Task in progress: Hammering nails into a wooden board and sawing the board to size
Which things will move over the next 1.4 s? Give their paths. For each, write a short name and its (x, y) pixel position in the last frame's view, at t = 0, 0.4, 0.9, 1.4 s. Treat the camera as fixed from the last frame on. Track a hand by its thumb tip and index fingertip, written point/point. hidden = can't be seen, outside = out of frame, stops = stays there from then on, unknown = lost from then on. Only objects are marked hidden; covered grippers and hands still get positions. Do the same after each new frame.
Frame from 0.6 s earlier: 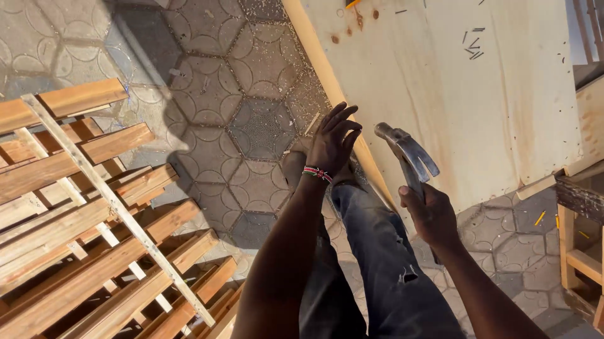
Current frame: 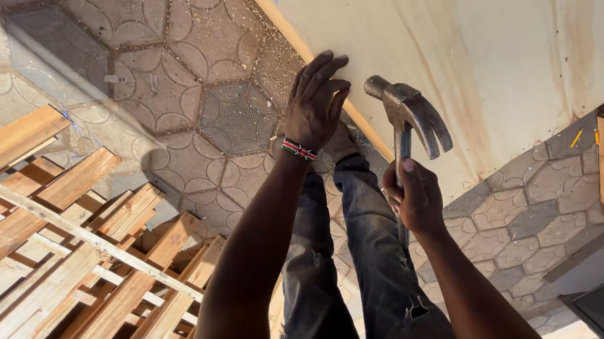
metal claw hammer: (403, 122) (410, 137) (375, 124) (421, 128)
left hand: (345, 86)/(346, 87) (340, 90)/(345, 90) (334, 92)/(331, 52) (312, 100)/(326, 46)
right hand: (406, 159)/(388, 189) (403, 172)/(387, 195) (378, 147)/(379, 178) (414, 160)/(402, 188)

